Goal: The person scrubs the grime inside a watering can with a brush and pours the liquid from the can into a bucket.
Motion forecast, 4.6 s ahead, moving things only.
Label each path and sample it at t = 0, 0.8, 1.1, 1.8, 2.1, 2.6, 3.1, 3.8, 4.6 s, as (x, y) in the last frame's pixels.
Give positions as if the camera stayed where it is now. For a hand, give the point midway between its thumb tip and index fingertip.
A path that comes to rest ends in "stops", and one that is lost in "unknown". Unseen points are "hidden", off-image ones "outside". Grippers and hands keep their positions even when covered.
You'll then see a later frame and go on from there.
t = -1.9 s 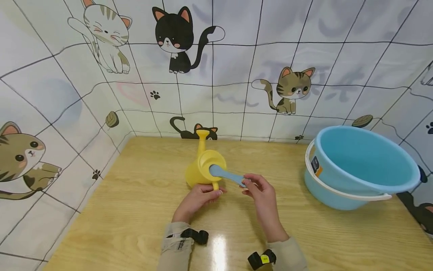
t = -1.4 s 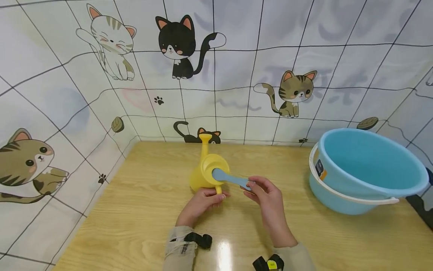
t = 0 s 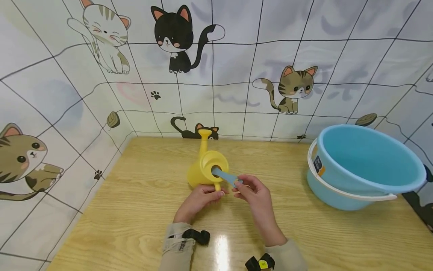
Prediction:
right hand: (242, 182) (251, 176) (236, 184) (236, 185) (231, 191) (230, 193) (238, 187) (243, 185) (242, 184)

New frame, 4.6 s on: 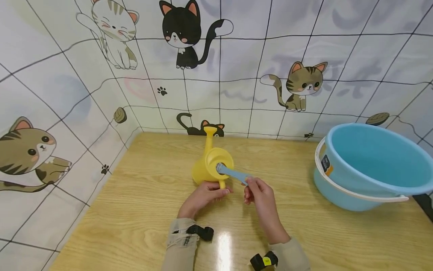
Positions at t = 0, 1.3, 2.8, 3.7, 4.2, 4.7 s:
right hand: (248, 182) (251, 183) (239, 188) (239, 189) (244, 186) (240, 188)

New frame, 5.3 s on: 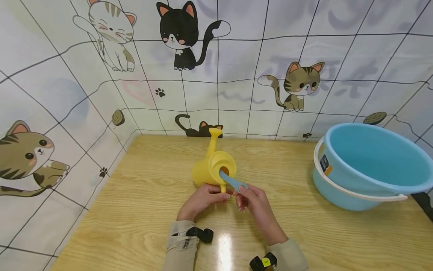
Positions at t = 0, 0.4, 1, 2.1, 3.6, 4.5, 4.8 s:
right hand: (240, 192) (235, 197) (237, 188) (235, 187) (238, 184) (239, 188) (244, 183)

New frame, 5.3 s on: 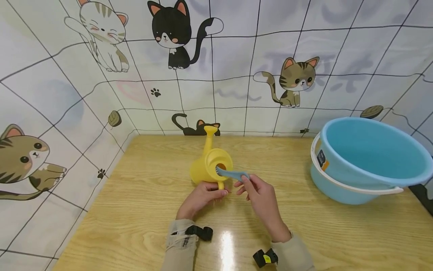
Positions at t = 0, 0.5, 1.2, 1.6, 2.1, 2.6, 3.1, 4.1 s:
right hand: (242, 182) (238, 183) (244, 179) (241, 184) (245, 179) (251, 178) (245, 178) (242, 182)

